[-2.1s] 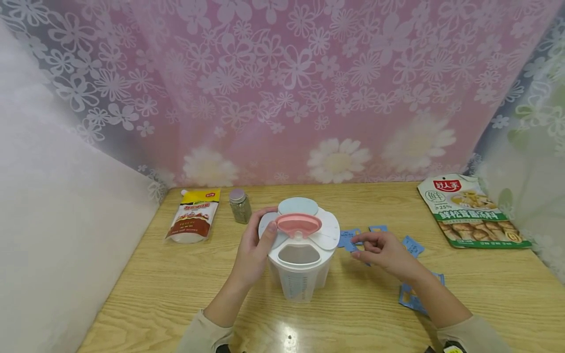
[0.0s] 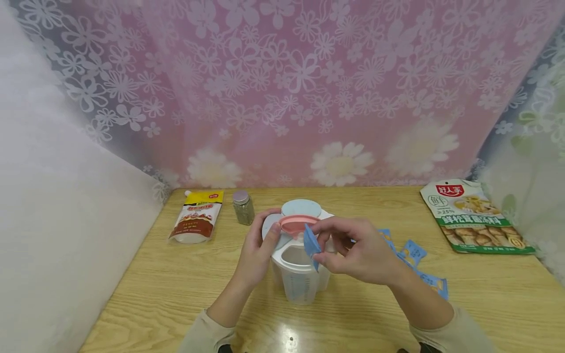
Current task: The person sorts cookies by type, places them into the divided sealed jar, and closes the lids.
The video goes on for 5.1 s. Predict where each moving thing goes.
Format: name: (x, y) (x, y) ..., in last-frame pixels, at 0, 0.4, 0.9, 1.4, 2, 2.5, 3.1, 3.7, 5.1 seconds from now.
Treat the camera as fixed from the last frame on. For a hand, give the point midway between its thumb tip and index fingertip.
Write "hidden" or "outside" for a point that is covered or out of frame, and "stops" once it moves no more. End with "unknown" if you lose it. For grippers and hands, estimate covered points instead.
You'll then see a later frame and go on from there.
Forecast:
small blue cookie packet: (312, 245) (308, 243) (308, 241) (300, 242) (301, 259) hidden hidden hidden hidden
small blue cookie packet: (350, 241) (350, 241) (350, 241) (350, 241) (350, 241) (350, 241) (350, 241) (351, 241) (358, 229)
right hand: (320, 248) (316, 245) (316, 243) (312, 244) (323, 249) (344, 244) (358, 233) (353, 236) (366, 239)

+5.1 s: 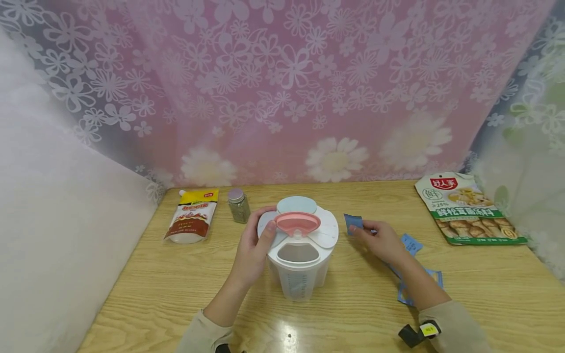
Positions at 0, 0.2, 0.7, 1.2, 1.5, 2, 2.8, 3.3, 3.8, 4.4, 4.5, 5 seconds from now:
small blue cookie packet: (354, 225) (356, 224) (357, 226) (358, 228) (360, 226) (362, 225) (321, 236) (301, 250) hidden hidden hidden hidden
right hand: (362, 234) (368, 230) (366, 234) (369, 231) (373, 230) (378, 229) (333, 237) (311, 251) (318, 249) (348, 245) (353, 244) (365, 229)

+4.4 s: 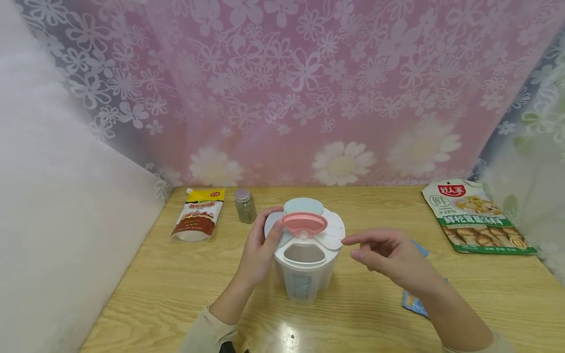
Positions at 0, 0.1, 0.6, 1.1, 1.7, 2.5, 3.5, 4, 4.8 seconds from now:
right hand: (355, 248) (359, 247) (371, 233) (383, 225) (385, 225) (387, 231) (389, 237) (391, 234) (391, 226)

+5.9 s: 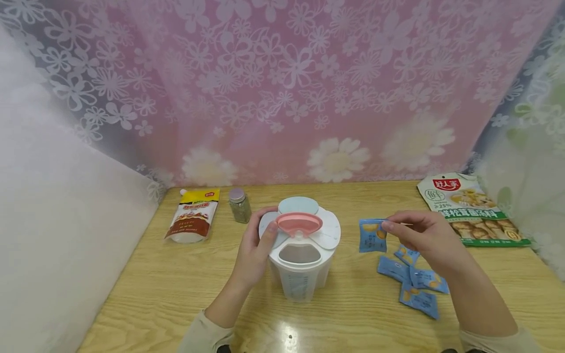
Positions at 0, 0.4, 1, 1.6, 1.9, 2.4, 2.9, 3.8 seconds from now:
small blue cookie packet: (373, 235) (364, 237) (323, 235) (303, 246) (296, 251) (295, 251) hidden hidden
right hand: (391, 226) (384, 226) (345, 227) (320, 241) (324, 241) (310, 246) (322, 249) (378, 243)

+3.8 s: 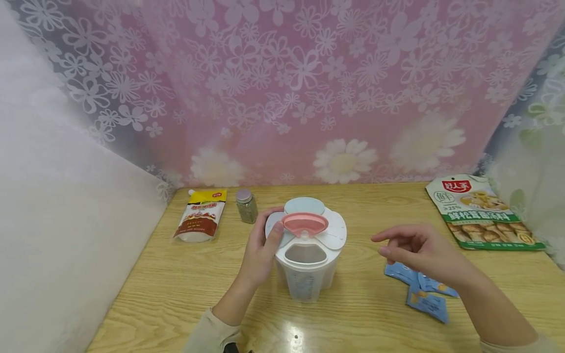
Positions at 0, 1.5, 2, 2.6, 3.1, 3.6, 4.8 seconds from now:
small blue cookie packet: (400, 273) (400, 273) (397, 267) (398, 271) (398, 274) (393, 264) (373, 257)
right hand: (385, 244) (398, 266) (394, 266) (394, 263) (397, 259) (394, 248) (393, 240)

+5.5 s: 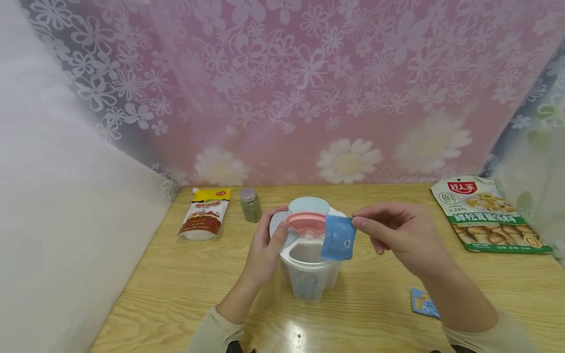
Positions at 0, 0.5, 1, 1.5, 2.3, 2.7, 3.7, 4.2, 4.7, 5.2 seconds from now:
small blue cookie packet: (338, 238) (312, 242) hidden hidden hidden hidden hidden hidden hidden hidden
right hand: (363, 222) (334, 235) (337, 238) (352, 244) (396, 247) (411, 248) (425, 275) (427, 295) (416, 290) (419, 282)

